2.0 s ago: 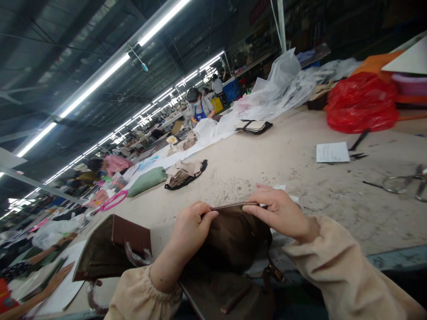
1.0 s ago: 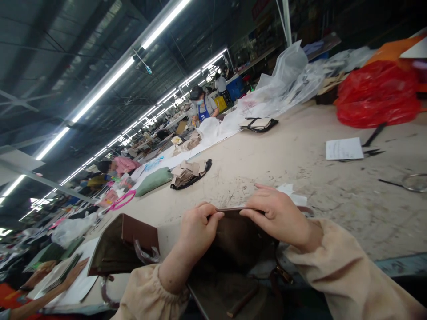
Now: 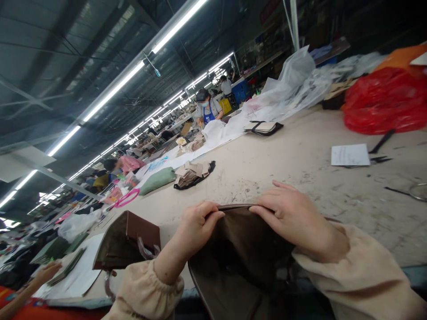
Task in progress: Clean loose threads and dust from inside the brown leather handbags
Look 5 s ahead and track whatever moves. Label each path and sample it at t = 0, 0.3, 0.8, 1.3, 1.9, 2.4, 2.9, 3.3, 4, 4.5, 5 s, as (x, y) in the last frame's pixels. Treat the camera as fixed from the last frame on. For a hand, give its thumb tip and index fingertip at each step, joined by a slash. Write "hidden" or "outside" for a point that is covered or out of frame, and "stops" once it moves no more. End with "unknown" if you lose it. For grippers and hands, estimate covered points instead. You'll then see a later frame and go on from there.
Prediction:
brown leather handbag: (242, 262) (243, 258) (244, 257) (242, 259) (242, 261) (242, 262) (252, 262) (255, 262) (255, 262) stops
left hand: (221, 212)/(221, 216) (227, 208)/(225, 212) (228, 208)/(225, 214) (229, 210)/(226, 215) (230, 211)/(229, 215) (235, 223)/(224, 206) (232, 220)/(235, 203) (238, 208)/(237, 211) (239, 209)/(236, 213) (239, 211)/(240, 216) (238, 216)/(238, 221)
right hand: (253, 207)/(258, 213) (259, 206)/(266, 212) (258, 208)/(266, 213) (252, 211)/(260, 217) (250, 214)/(254, 213) (250, 208)/(255, 218) (267, 207)/(271, 218) (264, 215)/(269, 215) (261, 208)/(264, 214) (264, 212)/(265, 209) (263, 214)/(265, 213)

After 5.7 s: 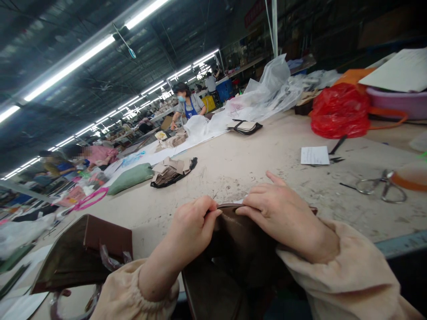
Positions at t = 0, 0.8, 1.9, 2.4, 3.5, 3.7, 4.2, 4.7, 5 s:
brown leather handbag: (235, 267) (241, 264) (236, 264) (233, 264) (237, 266) (238, 266) (240, 268) (235, 282) (232, 284)
left hand: (217, 211)/(215, 215) (218, 206)/(217, 211) (219, 207)/(218, 207) (227, 216)/(227, 197) (226, 205)/(231, 201) (226, 204)/(230, 204) (229, 205)/(230, 205) (207, 237)/(192, 209) (190, 244)/(202, 220)
right hand: (239, 209)/(249, 214) (255, 210)/(245, 187) (238, 202)/(243, 212) (239, 204)/(242, 214) (240, 202)/(243, 213) (239, 203)/(244, 213) (241, 203)/(241, 211) (234, 203)/(236, 209) (229, 211)/(236, 212)

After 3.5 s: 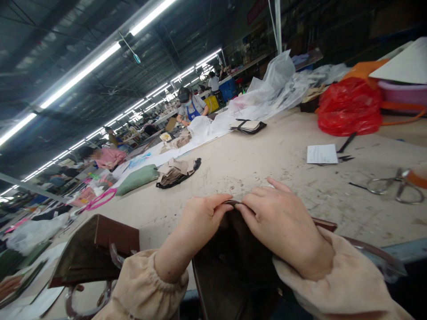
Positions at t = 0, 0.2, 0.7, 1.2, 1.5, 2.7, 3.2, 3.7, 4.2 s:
brown leather handbag: (240, 267) (241, 267) (244, 269) (239, 282) (236, 285) (236, 279) (240, 276) (244, 277) (242, 282)
left hand: (229, 206)/(234, 201) (229, 205)/(233, 205) (232, 206)/(233, 206) (211, 237)/(196, 209) (194, 244)/(205, 220) (217, 211)/(218, 213) (219, 207)/(218, 210) (221, 209)/(219, 208) (220, 213)/(221, 200)
right hand: (243, 203)/(246, 214) (242, 204)/(247, 214) (244, 204)/(244, 212) (236, 204)/(240, 210) (232, 212)/(239, 212) (225, 206)/(229, 212) (227, 200)/(237, 211) (229, 198)/(238, 206) (231, 197)/(240, 206)

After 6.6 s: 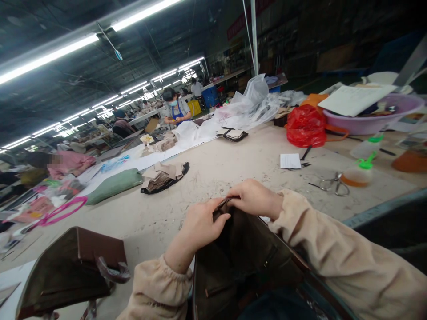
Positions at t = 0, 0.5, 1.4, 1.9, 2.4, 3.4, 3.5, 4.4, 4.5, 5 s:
brown leather handbag: (244, 264) (253, 263) (248, 266) (239, 255) (240, 256) (244, 253) (245, 253) (247, 255) (247, 255) (243, 254)
left hand: (226, 213)/(228, 202) (228, 209)/(229, 207) (226, 207)/(226, 206) (224, 206)/(223, 206) (224, 205)/(225, 208) (223, 203)/(223, 205) (223, 203)/(223, 205) (225, 200)/(228, 201) (226, 199)/(229, 200) (230, 207)/(224, 195)

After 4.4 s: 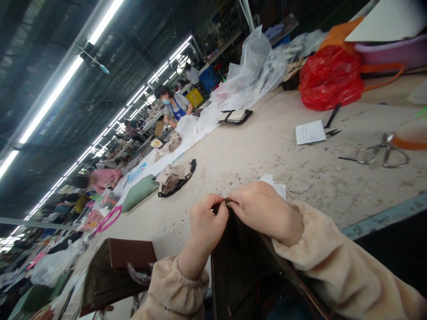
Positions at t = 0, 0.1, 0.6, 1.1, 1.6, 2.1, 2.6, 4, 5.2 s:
brown leather handbag: (252, 270) (252, 270) (248, 270) (247, 268) (245, 267) (244, 267) (246, 263) stops
left hand: (222, 204)/(227, 204) (224, 204)/(228, 203) (228, 212)/(222, 198) (222, 208)/(224, 206) (222, 213)/(221, 205) (215, 213)/(215, 211) (206, 223)/(201, 213) (212, 211)/(216, 202) (225, 201)/(226, 207)
right hand: (231, 200)/(234, 205) (233, 200)/(232, 204) (233, 197)/(228, 202) (233, 197)/(232, 203) (234, 196)/(229, 200) (234, 196)/(231, 202) (235, 193)/(229, 197) stops

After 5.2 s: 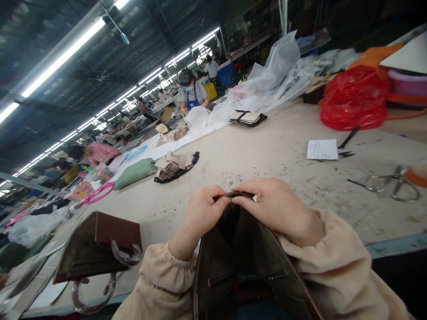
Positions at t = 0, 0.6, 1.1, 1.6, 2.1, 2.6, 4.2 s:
brown leather handbag: (242, 262) (241, 258) (239, 257) (243, 256) (241, 256) (246, 262) (267, 309)
left hand: (228, 198)/(227, 204) (228, 199)/(228, 205) (234, 206)/(233, 202) (228, 195)/(228, 206) (226, 195)/(231, 189) (229, 192)/(229, 199) (208, 274)/(211, 261)
right hand: (238, 196)/(232, 193) (236, 195)/(230, 194) (237, 192)/(233, 197) (243, 196)/(233, 193) (242, 194)/(235, 198) (242, 194)/(234, 180) (363, 223)/(322, 200)

